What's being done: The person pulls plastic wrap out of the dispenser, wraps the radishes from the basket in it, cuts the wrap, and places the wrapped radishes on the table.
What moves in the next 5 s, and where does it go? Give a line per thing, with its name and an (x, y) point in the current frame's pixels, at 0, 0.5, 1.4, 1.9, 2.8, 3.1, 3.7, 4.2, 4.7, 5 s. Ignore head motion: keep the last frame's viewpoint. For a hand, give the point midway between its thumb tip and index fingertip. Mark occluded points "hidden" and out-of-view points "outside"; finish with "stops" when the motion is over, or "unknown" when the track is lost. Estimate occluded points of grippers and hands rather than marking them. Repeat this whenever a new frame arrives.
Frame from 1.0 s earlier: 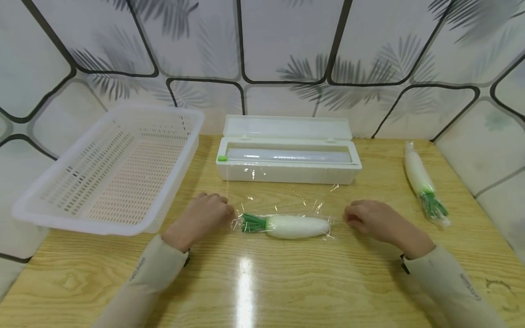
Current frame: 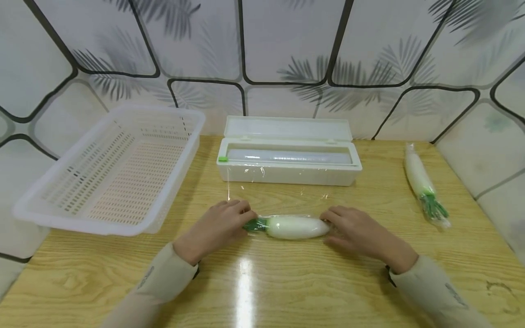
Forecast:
white radish with green leaves: (288, 227) (288, 219) (287, 206) (287, 201) (284, 193) (284, 196) stops
clear plastic wrap sheet: (287, 208) (287, 203) (287, 196) (287, 194) (284, 187) (284, 189) (288, 191) stops
left hand: (251, 225) (253, 215) (251, 201) (252, 201) (252, 194) (250, 188) (230, 160) (230, 160) (230, 160) (227, 163)
right hand: (322, 230) (322, 220) (320, 208) (315, 208) (314, 195) (315, 195) (302, 182) (262, 170) (228, 166) (218, 161)

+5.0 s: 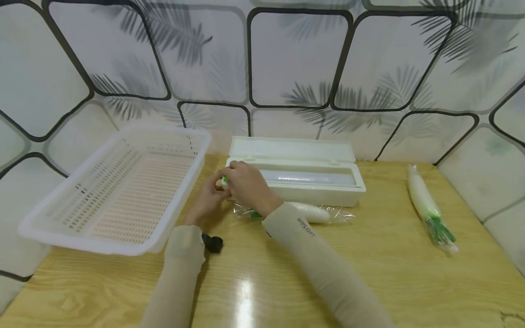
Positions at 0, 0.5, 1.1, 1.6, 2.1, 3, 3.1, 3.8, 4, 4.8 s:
green slide cutter: (225, 180) hidden hidden hidden (319, 182) (358, 184) (358, 183) hidden hidden hidden
right hand: (224, 177) (226, 181) (226, 184) (267, 182) (321, 186) (358, 189) (358, 188) (352, 186) stops

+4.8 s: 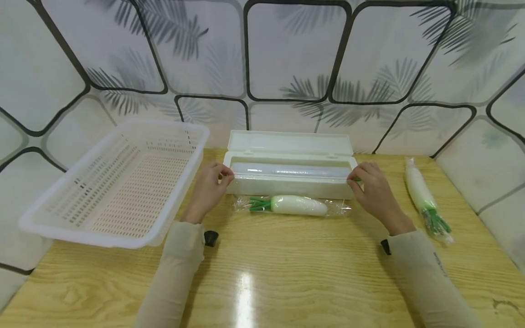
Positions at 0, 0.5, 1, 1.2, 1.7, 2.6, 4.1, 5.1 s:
clear plastic wrap sheet: (291, 196) (291, 196) (291, 198) (292, 198) (293, 199) (291, 204) (292, 207) (292, 214)
left hand: (233, 177) (234, 178) (233, 175) (238, 177) (235, 178) (235, 178) (234, 195) (233, 223)
right hand: (348, 181) (347, 185) (348, 188) (348, 187) (348, 187) (351, 186) (352, 204) (347, 231)

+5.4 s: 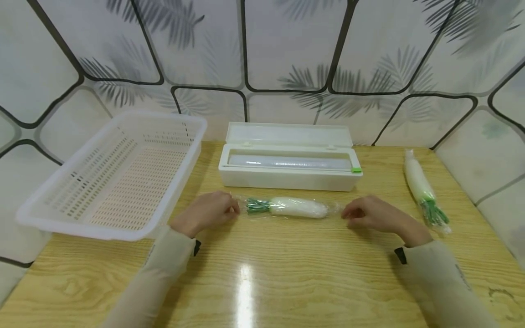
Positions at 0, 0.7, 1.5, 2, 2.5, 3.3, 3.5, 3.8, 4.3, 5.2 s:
white radish with green leaves: (289, 207) (289, 207) (290, 208) (290, 212) (291, 209) (292, 211) (290, 211) (290, 212) (289, 223) (293, 229)
clear plastic wrap sheet: (290, 207) (290, 207) (291, 208) (291, 212) (292, 210) (292, 211) (291, 211) (291, 212) (291, 223) (295, 229)
left hand: (236, 214) (247, 204) (244, 199) (248, 209) (249, 206) (246, 208) (243, 211) (244, 209) (246, 202) (244, 201)
right hand: (343, 221) (333, 212) (337, 205) (334, 211) (335, 211) (338, 211) (338, 211) (337, 211) (319, 218) (297, 230)

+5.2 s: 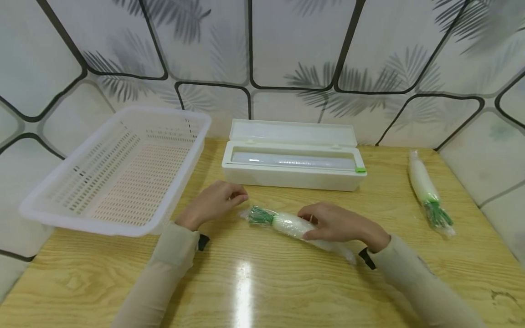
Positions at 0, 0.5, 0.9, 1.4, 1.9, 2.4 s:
white radish with green leaves: (297, 228) (322, 215) (344, 213) (379, 204) (397, 186) (397, 178)
clear plastic wrap sheet: (298, 228) (324, 216) (345, 214) (380, 206) (397, 188) (398, 179)
left hand: (247, 199) (262, 199) (283, 200) (313, 202) (337, 206) (353, 210)
right hand: (299, 229) (328, 219) (349, 216) (381, 206) (401, 190) (400, 176)

